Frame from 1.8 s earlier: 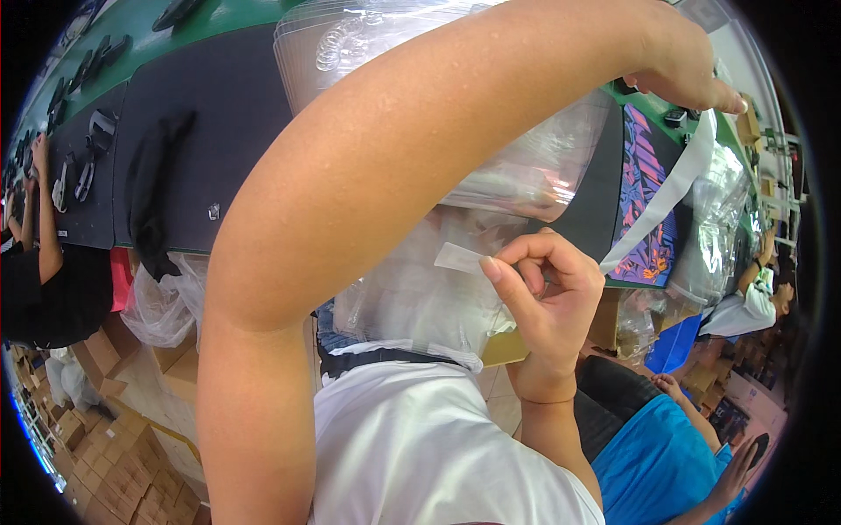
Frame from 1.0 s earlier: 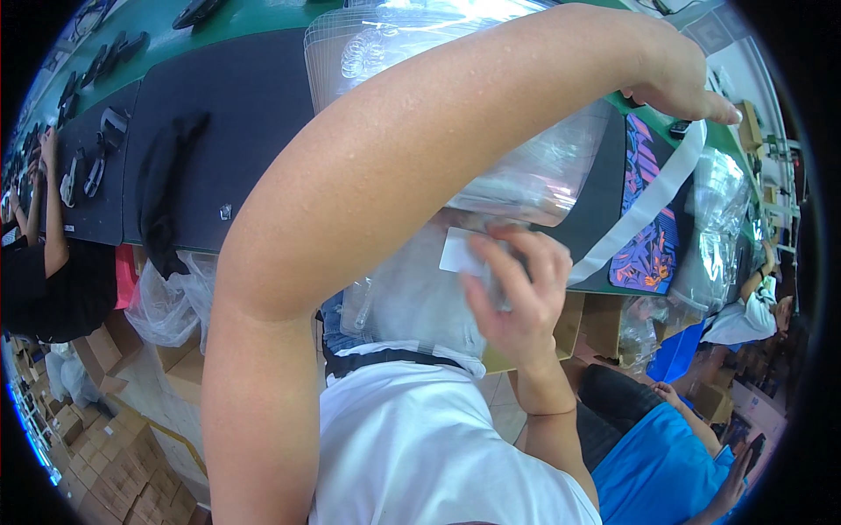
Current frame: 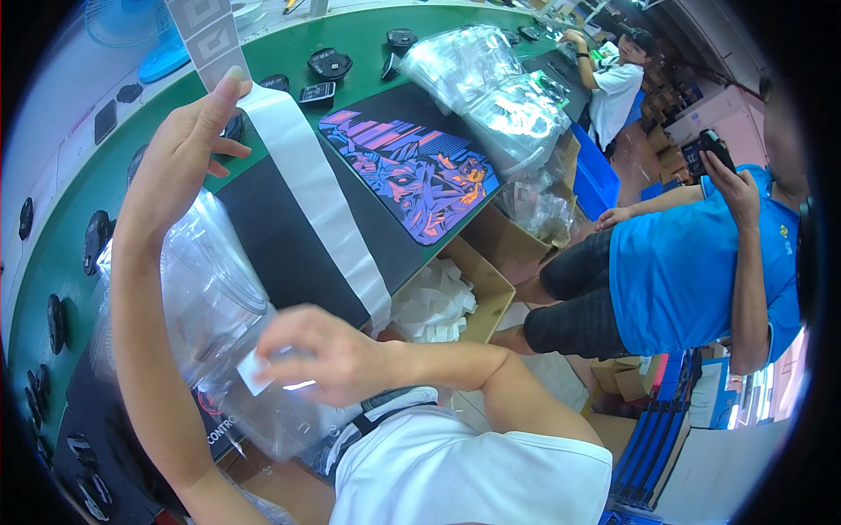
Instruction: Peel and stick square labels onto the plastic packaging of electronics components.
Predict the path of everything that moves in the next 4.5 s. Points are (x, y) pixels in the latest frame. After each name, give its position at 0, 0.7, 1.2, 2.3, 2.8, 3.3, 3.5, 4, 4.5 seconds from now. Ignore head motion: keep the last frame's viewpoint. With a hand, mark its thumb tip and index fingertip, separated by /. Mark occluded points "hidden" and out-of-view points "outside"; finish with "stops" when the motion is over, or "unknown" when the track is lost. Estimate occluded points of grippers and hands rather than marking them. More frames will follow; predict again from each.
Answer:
long white label backing strip: (296, 157) (272, 125) (269, 115) (276, 194) (307, 218) (312, 187) (320, 183) (317, 196) (339, 164)
square white label: hidden hidden hidden (253, 105) (297, 116) (291, 363) (289, 363) (288, 356) (286, 349)
clear plastic package: (276, 400) (215, 321) (191, 273) (182, 319) stops
left hand: (223, 75)/(242, 87) (207, 81)/(241, 77) (286, 216)/(232, 52) (254, 122)/(262, 102) (268, 166)/(251, 106) (273, 145)/(266, 120) (269, 143)/(244, 121) (286, 132)/(239, 121) (320, 128)/(292, 114)
right hand: (300, 396)/(269, 395) (231, 357)/(223, 229) (216, 332)/(214, 284) (286, 120)/(295, 87) (324, 99)/(340, 90) (303, 350)/(312, 341) (299, 350)/(308, 341) (300, 345)/(306, 333) (315, 370)/(287, 324)

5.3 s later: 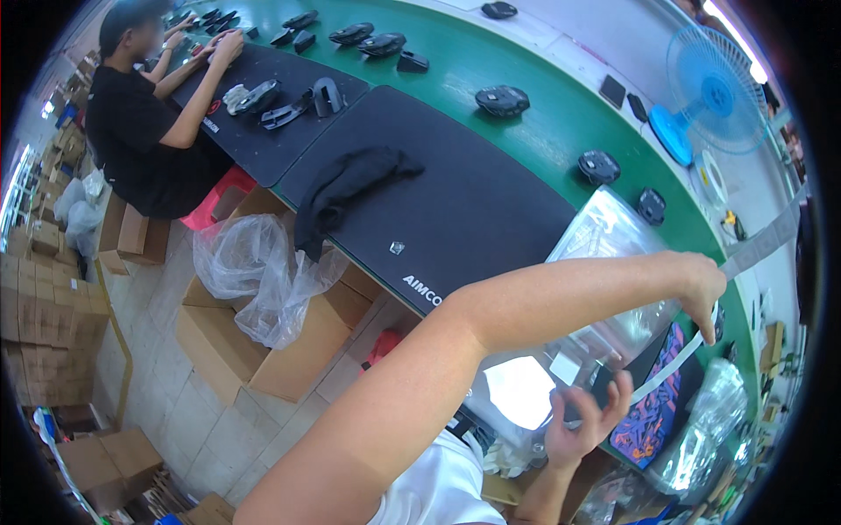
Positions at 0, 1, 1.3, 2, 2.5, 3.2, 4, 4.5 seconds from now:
long white label backing strip: (703, 335) (718, 347) (696, 316) (668, 342) (666, 359) (680, 371) (674, 373) (676, 382)
square white label: hidden hidden hidden (699, 328) (692, 347) (542, 375) (537, 368) (538, 369)
clear plastic package: (526, 387) (600, 325) (600, 297) (638, 324) stops
left hand: (701, 343)/(693, 304) (737, 314)/(728, 286) (699, 304)/(731, 282) (685, 328)/(677, 314) (684, 349)/(676, 306) (696, 349)/(708, 321) (698, 343)/(692, 320) (697, 349)/(693, 329)
right hand: (555, 400)/(579, 387) (613, 331)/(607, 329) (606, 343)/(631, 323) (707, 354)/(713, 360) (697, 361)/(698, 366) (554, 380)/(564, 384) (553, 369)/(567, 367) (490, 440)/(535, 374)

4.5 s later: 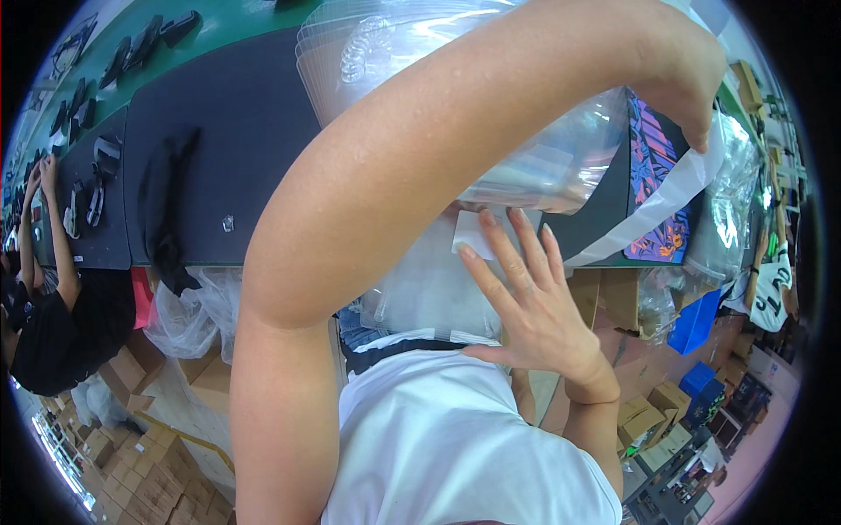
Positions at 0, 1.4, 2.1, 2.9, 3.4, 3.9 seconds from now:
long white label backing strip: (681, 184) hidden (700, 122) (674, 159) (658, 154) (734, 167)
square white label: hidden hidden hidden (706, 100) (701, 111) (645, 361)
clear plastic package: (434, 278) (507, 107) (525, 123) stops
right hand: (472, 344)/(469, 248) (541, 151)/(559, 134) (605, 235)/(621, 162) (723, 130)/(739, 132) (722, 136)/(743, 151) (671, 343)/(687, 341)

